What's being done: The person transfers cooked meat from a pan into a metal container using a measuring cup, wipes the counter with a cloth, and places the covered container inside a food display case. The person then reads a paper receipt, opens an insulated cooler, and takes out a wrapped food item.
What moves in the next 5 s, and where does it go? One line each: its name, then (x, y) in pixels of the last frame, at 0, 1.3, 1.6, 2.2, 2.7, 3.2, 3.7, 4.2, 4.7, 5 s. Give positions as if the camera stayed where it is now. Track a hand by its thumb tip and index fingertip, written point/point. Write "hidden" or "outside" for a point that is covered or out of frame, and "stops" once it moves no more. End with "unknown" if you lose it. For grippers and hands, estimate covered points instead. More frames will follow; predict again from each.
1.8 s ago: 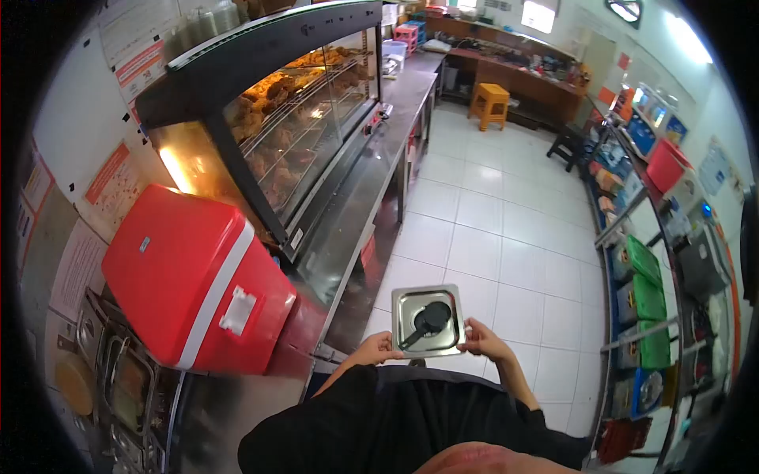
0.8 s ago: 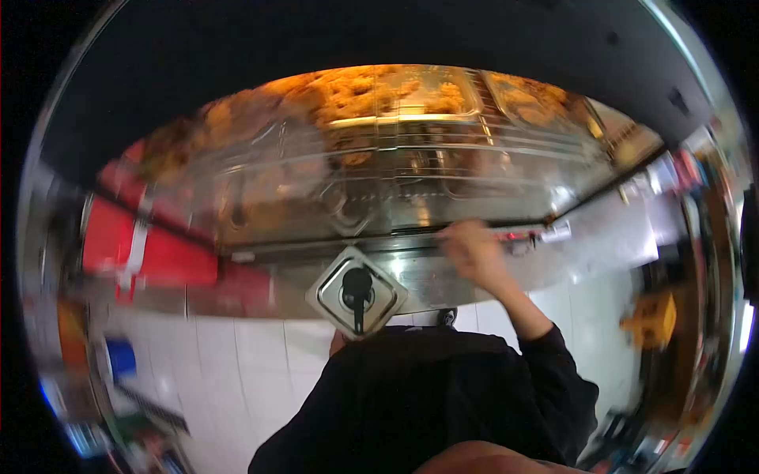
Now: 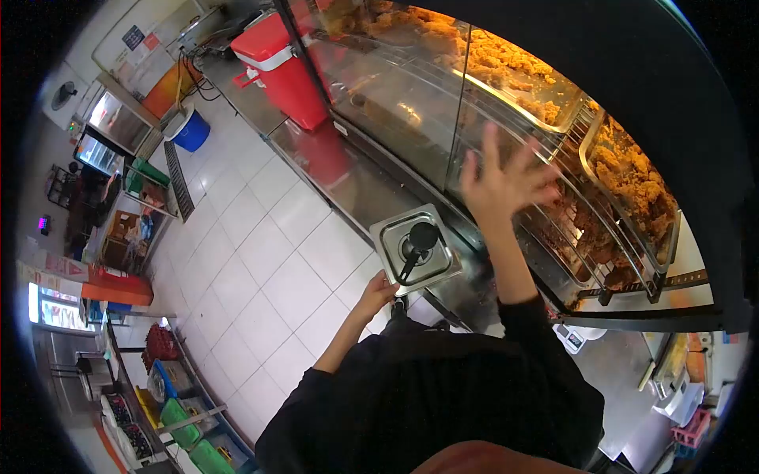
lidded steel container with black measuring cup: (415, 249) (447, 274) (477, 255) (524, 179) (502, 156) hidden hidden hidden hidden hidden
sliding glass door panel: (397, 95) (395, 85) (395, 85) (395, 85) (395, 85) (399, 82) (440, 114) (595, 237) hidden hidden
left hand: (400, 284)/(397, 277) (415, 297)/(426, 278) (431, 293)/(443, 273) (487, 186)/(484, 187) (514, 208)/(498, 162) (434, 108)/(414, 76) (507, 126)/(481, 77) (629, 322)/(643, 297) outside outside
right hand: (471, 153)/(491, 127) (481, 292)/(479, 285) (519, 284)/(518, 270) (572, 202)/(567, 194) (554, 167)/(556, 160) (526, 278)/(528, 263) (552, 336)/(556, 323) (528, 432)/(537, 427) outside outside

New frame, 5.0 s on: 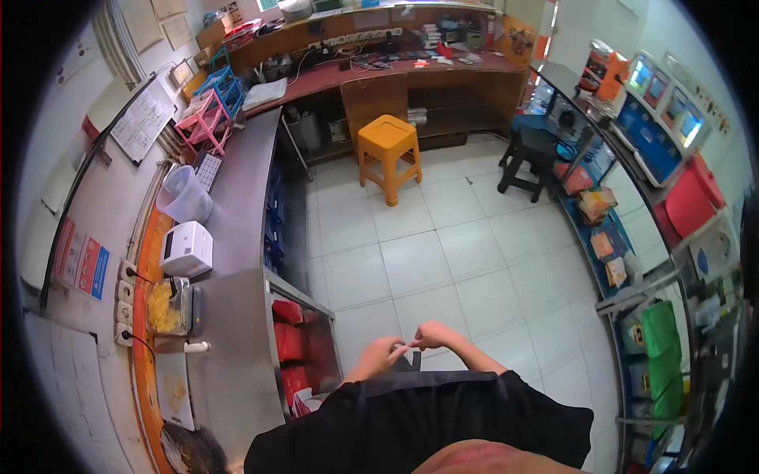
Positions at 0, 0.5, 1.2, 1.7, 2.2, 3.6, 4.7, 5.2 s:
paper receipt: hidden (420, 63) (420, 63) (421, 62) (415, 46) (464, 84) hidden hidden
left hand: (407, 350)/(399, 348) (425, 184)/(418, 184) (431, 83)/(426, 85) (419, 62)/(413, 60) (417, 44)/(406, 43) (465, 87)/(485, 89) unknown
right hand: (412, 347)/(421, 347) (473, 248)/(474, 252) (457, 95)/(459, 97) (425, 60)/(422, 58) (422, 51)/(420, 51) (451, 73)/(441, 77) unknown

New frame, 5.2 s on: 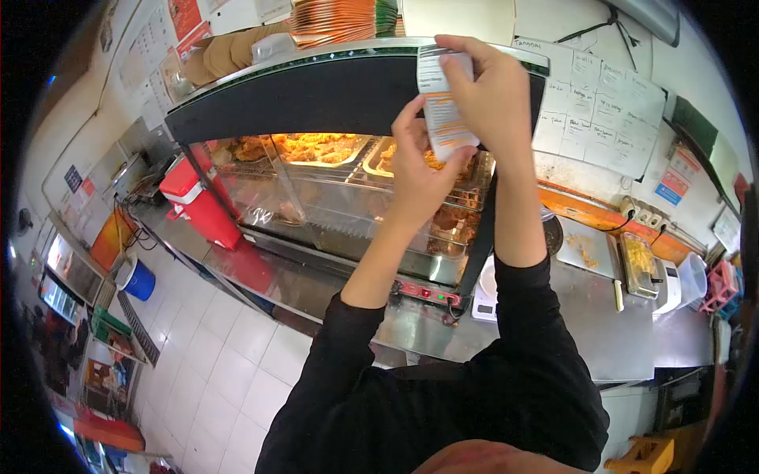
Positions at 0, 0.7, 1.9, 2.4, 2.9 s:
red cooler lid with white rim: (180, 180) (180, 180) (176, 169) (166, 159) (159, 151)
left hand: (473, 147)/(418, 99) (262, 198)/(217, 167) (185, 189)/(188, 167) unknown
right hand: (449, 60)/(447, 42) (351, 63)/(373, 43) (222, 215)/(225, 207) unknown

